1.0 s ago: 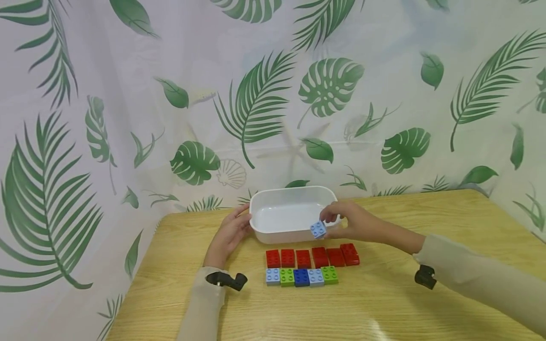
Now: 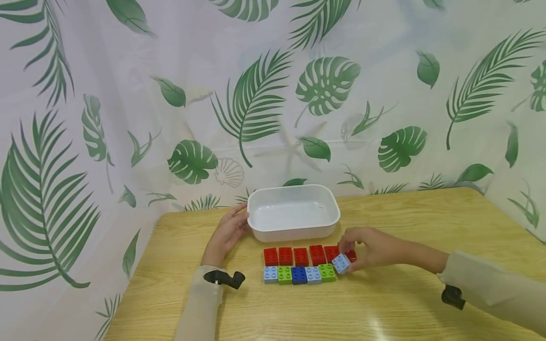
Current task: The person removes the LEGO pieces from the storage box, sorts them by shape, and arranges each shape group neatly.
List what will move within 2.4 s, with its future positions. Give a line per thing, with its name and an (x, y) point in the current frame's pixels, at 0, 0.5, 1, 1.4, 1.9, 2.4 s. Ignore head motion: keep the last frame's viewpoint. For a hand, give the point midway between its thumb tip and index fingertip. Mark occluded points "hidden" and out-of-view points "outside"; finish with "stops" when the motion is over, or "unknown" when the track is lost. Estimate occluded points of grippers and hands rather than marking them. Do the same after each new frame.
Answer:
right hand: (345, 254) (347, 259) (351, 262) stops

